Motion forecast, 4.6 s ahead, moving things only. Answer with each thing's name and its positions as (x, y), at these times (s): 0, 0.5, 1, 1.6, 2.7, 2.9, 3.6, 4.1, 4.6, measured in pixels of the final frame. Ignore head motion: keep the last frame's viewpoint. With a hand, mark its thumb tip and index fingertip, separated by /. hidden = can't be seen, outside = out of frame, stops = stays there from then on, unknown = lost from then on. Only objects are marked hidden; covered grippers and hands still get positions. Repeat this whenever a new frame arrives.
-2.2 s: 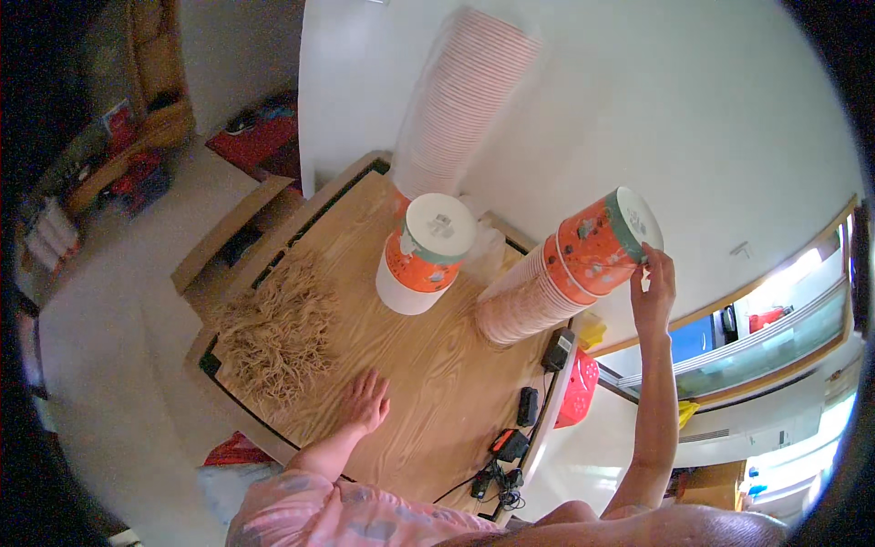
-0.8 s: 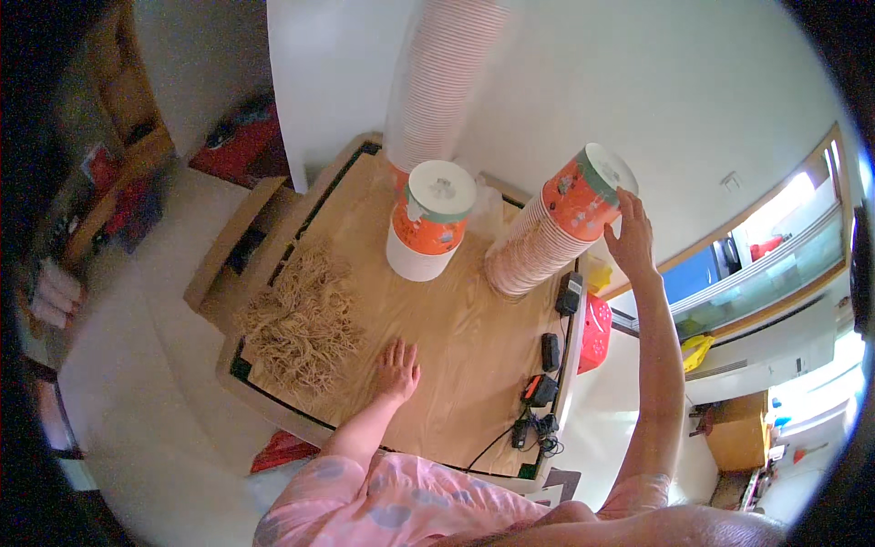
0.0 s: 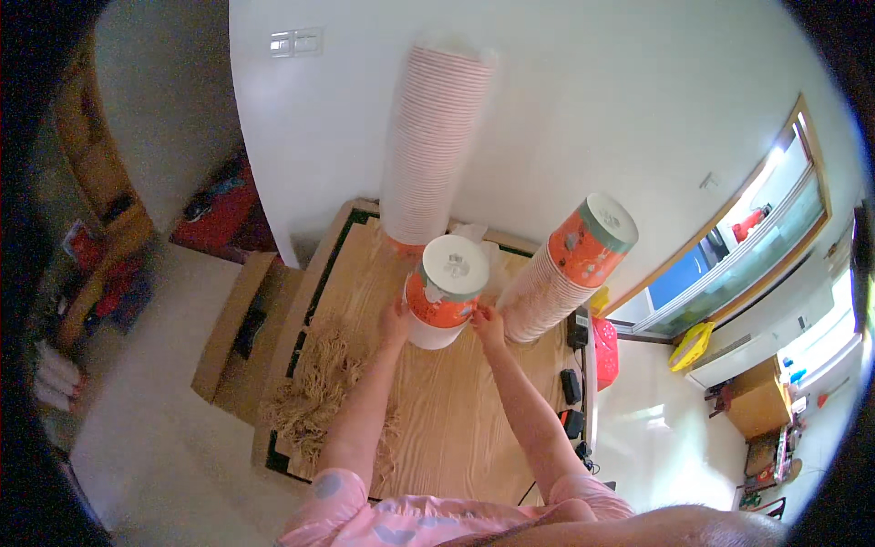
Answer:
orange paper bucket with green band: (447, 282) (434, 278) (458, 265) (627, 441) (470, 443) stops
left hand: (392, 305)/(388, 300) (390, 294)/(391, 297) (399, 285)/(399, 285) (207, 426)/(195, 415) (320, 374)/(319, 372) (304, 348)/(302, 349) (298, 295)/(296, 300) (312, 323)/(306, 324) (271, 273)/(276, 255)
right hand: (463, 305)/(460, 300) (473, 299)/(469, 303) (489, 281)/(483, 277) (682, 419)/(687, 415) (491, 478)/(485, 472) (492, 478)/(484, 470) (497, 466)/(489, 454) (502, 470)/(494, 462) (503, 477)/(494, 464)

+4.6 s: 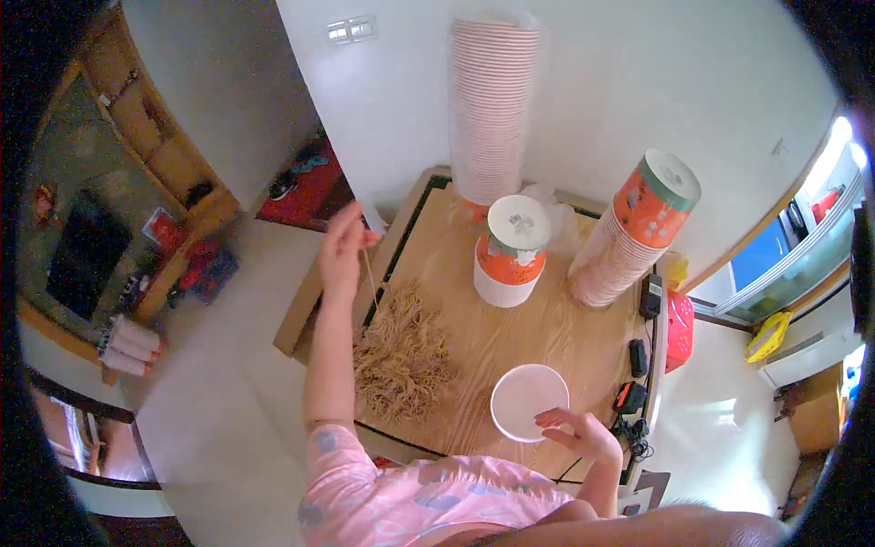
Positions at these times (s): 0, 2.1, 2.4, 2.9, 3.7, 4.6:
piece of tan twine: (370, 276) (547, 442) (502, 409) (552, 408) (563, 422) (564, 424)
left hand: (356, 227)/(362, 213) (541, 443)/(541, 439) (500, 410)/(498, 409) (548, 409)/(547, 411) (554, 424)/(556, 422) (553, 424)/(551, 422)
right hand: (548, 435)/(543, 420) (559, 439)/(554, 444) (554, 417)/(560, 413) (567, 403)/(561, 400) (566, 427)/(567, 423) (576, 419)/(573, 420)

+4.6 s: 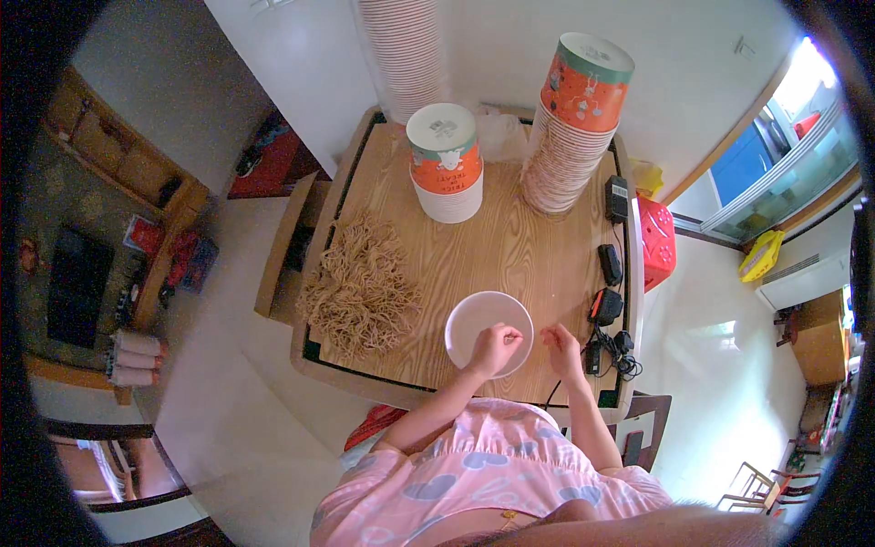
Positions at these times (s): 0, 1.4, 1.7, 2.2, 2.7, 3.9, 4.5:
orange paper bucket with green band: (488, 334) (493, 356) (516, 374) stops
piece of tan twine: (533, 341) (526, 328) (523, 334) (523, 327) (516, 331) (511, 330) (512, 325)
left hand: (520, 340)/(518, 338) (515, 324)/(513, 321) (515, 336)/(508, 333) (522, 330)/(521, 329) (518, 322)/(517, 324) (511, 323)/(511, 325) (508, 317)/(507, 320)
right hand: (547, 334)/(545, 336) (535, 335)/(535, 334) (534, 329)/(535, 328) (530, 327)/(531, 325) (520, 338)/(524, 334) (516, 338)/(518, 333) (519, 330)/(522, 326)

